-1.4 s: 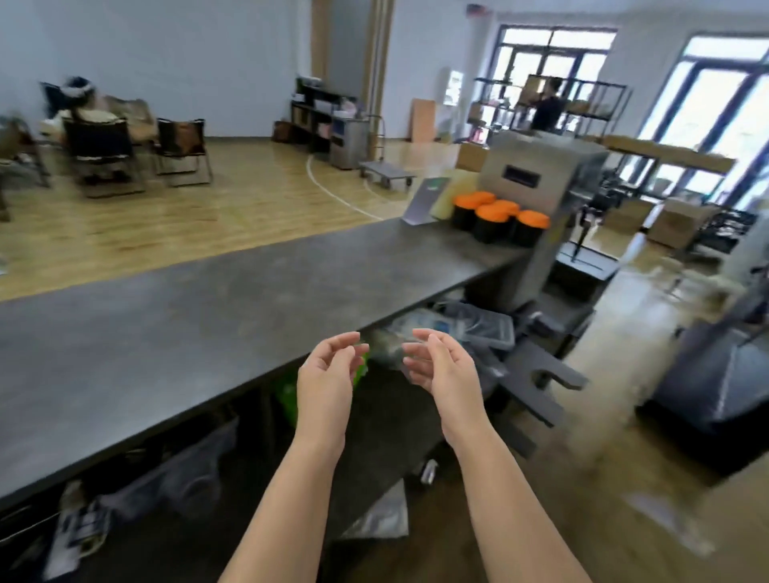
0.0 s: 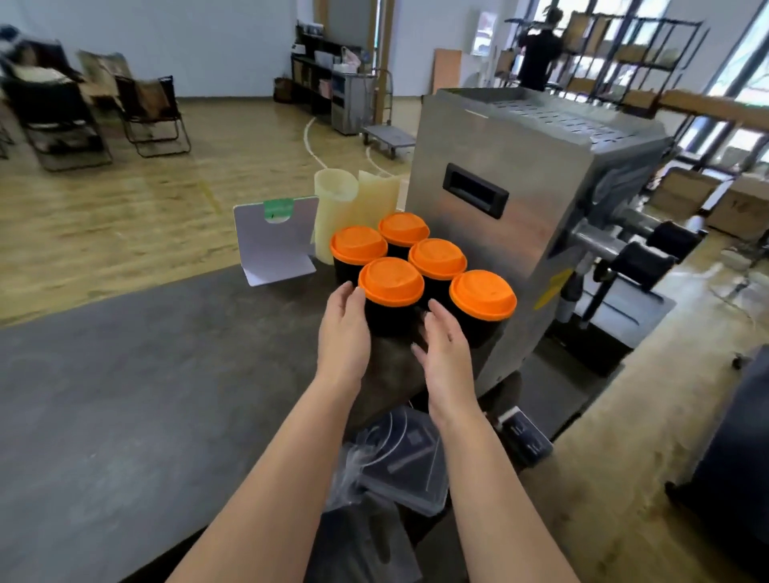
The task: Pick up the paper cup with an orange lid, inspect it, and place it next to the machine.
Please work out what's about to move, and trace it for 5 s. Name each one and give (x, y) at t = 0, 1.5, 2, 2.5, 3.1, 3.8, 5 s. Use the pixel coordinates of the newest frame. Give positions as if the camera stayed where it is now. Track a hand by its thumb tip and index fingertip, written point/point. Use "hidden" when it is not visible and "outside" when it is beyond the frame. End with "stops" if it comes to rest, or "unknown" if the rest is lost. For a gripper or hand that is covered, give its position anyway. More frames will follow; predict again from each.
black paper cup with orange lid: (390, 297) (24, 479) (23, 481) (14, 478) (26, 473) (13, 466) outside
left hand: (355, 286)/(349, 275) outside outside outside outside outside outside
right hand: (429, 313)/(432, 296) (53, 415)/(6, 399) (45, 418)/(8, 400) outside/(28, 390) (43, 420)/(18, 397) (54, 419)/(28, 392) outside/(23, 384)

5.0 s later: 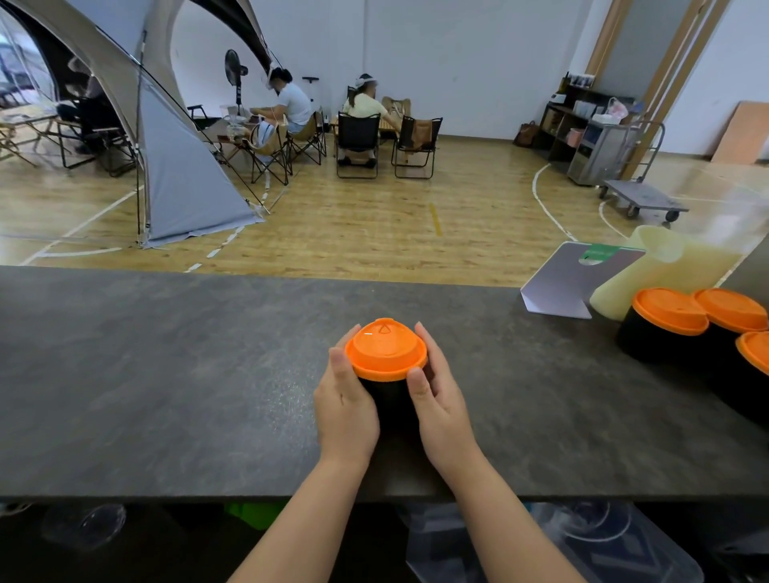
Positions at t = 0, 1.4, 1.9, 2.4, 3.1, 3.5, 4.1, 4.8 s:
black paper cup with orange lid: (387, 365) (396, 352) (398, 353) (344, 363) outside outside outside outside
left hand: (335, 344)/(363, 324) (411, 363)/(366, 324) (377, 356)/(369, 322) (292, 390)/(286, 340) outside outside outside outside
right hand: (410, 361)/(416, 325) (445, 353)/(447, 329) (429, 359)/(441, 332) (378, 381)/(385, 340) outside outside outside outside

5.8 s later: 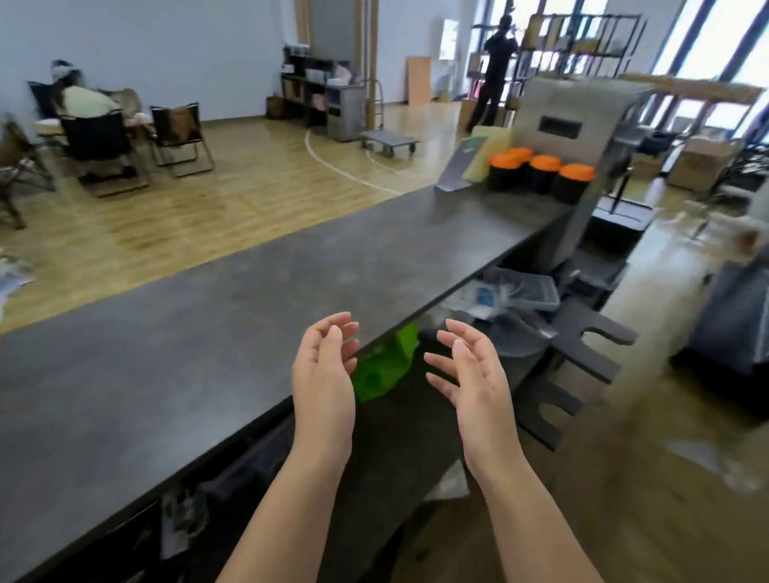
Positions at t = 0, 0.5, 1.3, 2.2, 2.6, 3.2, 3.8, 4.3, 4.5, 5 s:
black paper cup with orange lid: (503, 172) (503, 172) (503, 172) (486, 203) (458, 222) (457, 219) (454, 224) (462, 223) (462, 223) (451, 227)
left hand: (327, 330)/(353, 315) (500, 234)/(515, 226) (505, 163)/(500, 171) (487, 185)/(479, 187) (441, 213)/(449, 208) (452, 203)/(435, 196) (431, 209)/(422, 204) (453, 204)/(439, 196) (454, 209)/(445, 198) (431, 204)/(424, 204)
right hand: (457, 341)/(444, 322) (608, 228)/(596, 216) (542, 179)/(535, 174) (499, 189)/(481, 194) (475, 201)/(459, 203) (469, 197)/(446, 195) (469, 197)/(459, 197) (468, 199)/(448, 199) (470, 199)/(446, 201) (459, 200)/(458, 210)

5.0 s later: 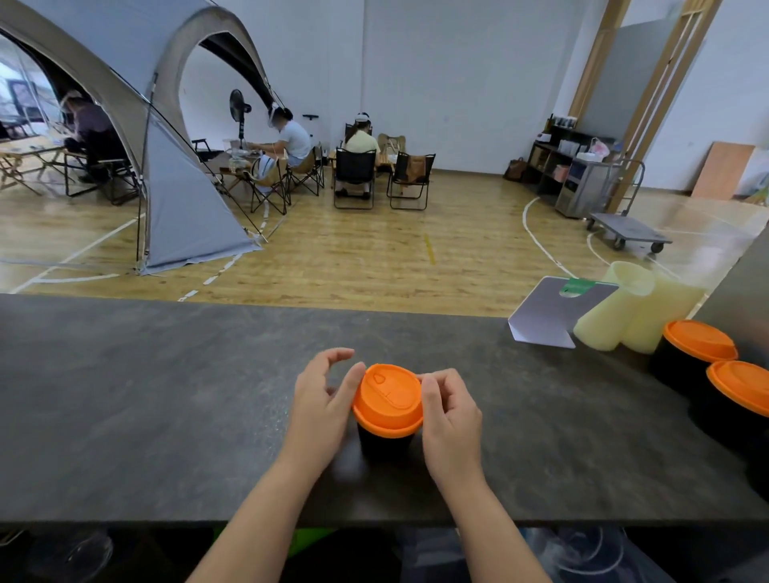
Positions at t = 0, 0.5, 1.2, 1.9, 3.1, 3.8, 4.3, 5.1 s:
black paper cup with orange lid: (389, 412) (391, 415) (392, 416) (390, 420) (328, 495) hidden outside outside
left hand: (360, 362)/(356, 354) (359, 386)/(380, 363) (353, 389)/(367, 368) (352, 397)/(370, 372) (278, 460)/(268, 414) unknown
right hand: (423, 377)/(412, 392) (417, 383)/(397, 363) (426, 390)/(405, 370) (424, 397)/(400, 373) (383, 430)/(355, 410) unknown

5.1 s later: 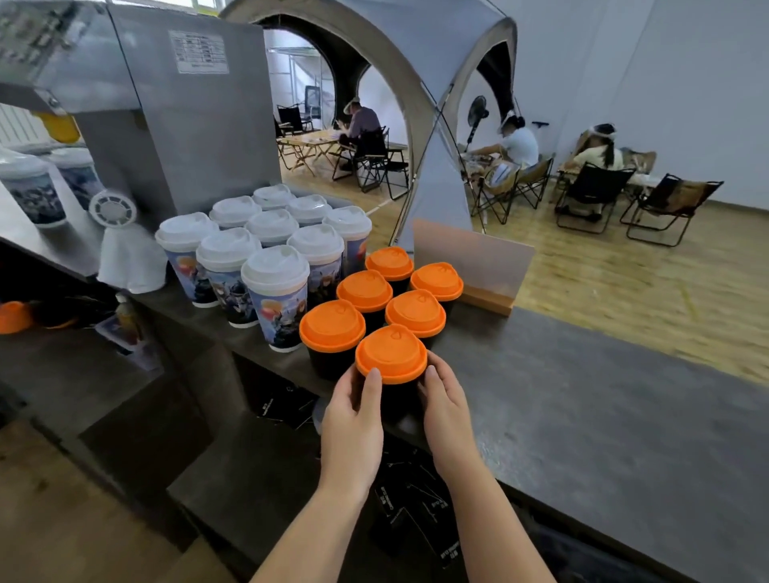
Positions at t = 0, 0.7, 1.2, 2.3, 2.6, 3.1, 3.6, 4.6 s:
black paper cup with orange lid: (390, 368) (388, 366) (388, 370) (435, 422) hidden hidden hidden hidden
left hand: (380, 365)/(370, 350) (371, 379)/(363, 344) (360, 387)/(356, 356) outside unknown
right hand: (425, 367)/(411, 350) (428, 372)/(413, 352) (437, 379)/(426, 357) outside unknown

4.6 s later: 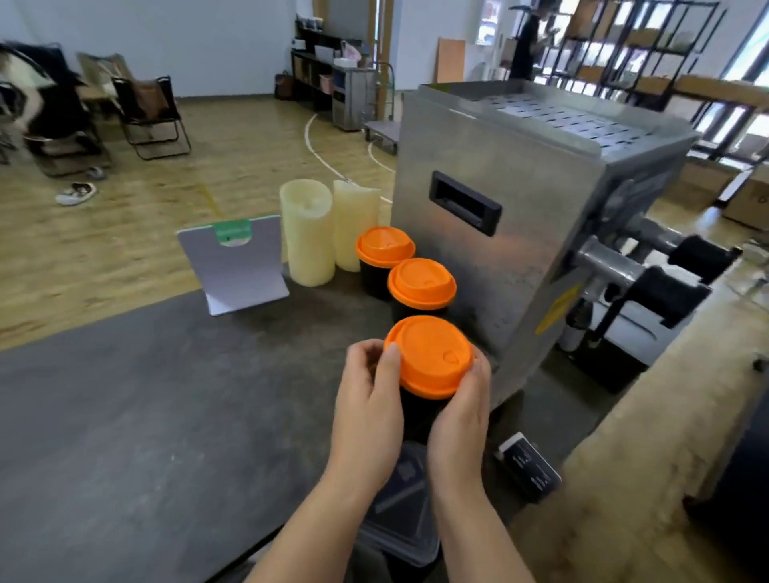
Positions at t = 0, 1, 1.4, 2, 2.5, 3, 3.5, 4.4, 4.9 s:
black paper cup with orange lid: (427, 371) (132, 458) (114, 464) (112, 469) (114, 463) (89, 481) (95, 479) outside outside
left hand: (388, 340)/(398, 343) (28, 448)/(76, 400) (12, 459)/(78, 409) (5, 458)/(74, 399) (11, 465)/(49, 428) outside/(44, 411) outside/(44, 418) outside outside
right hand: (473, 356)/(455, 336) (176, 408)/(147, 387) (121, 443)/(133, 395) (138, 427)/(125, 396) (160, 393)/(122, 407) (115, 437)/(98, 401) (122, 437)/(99, 404) outside outside

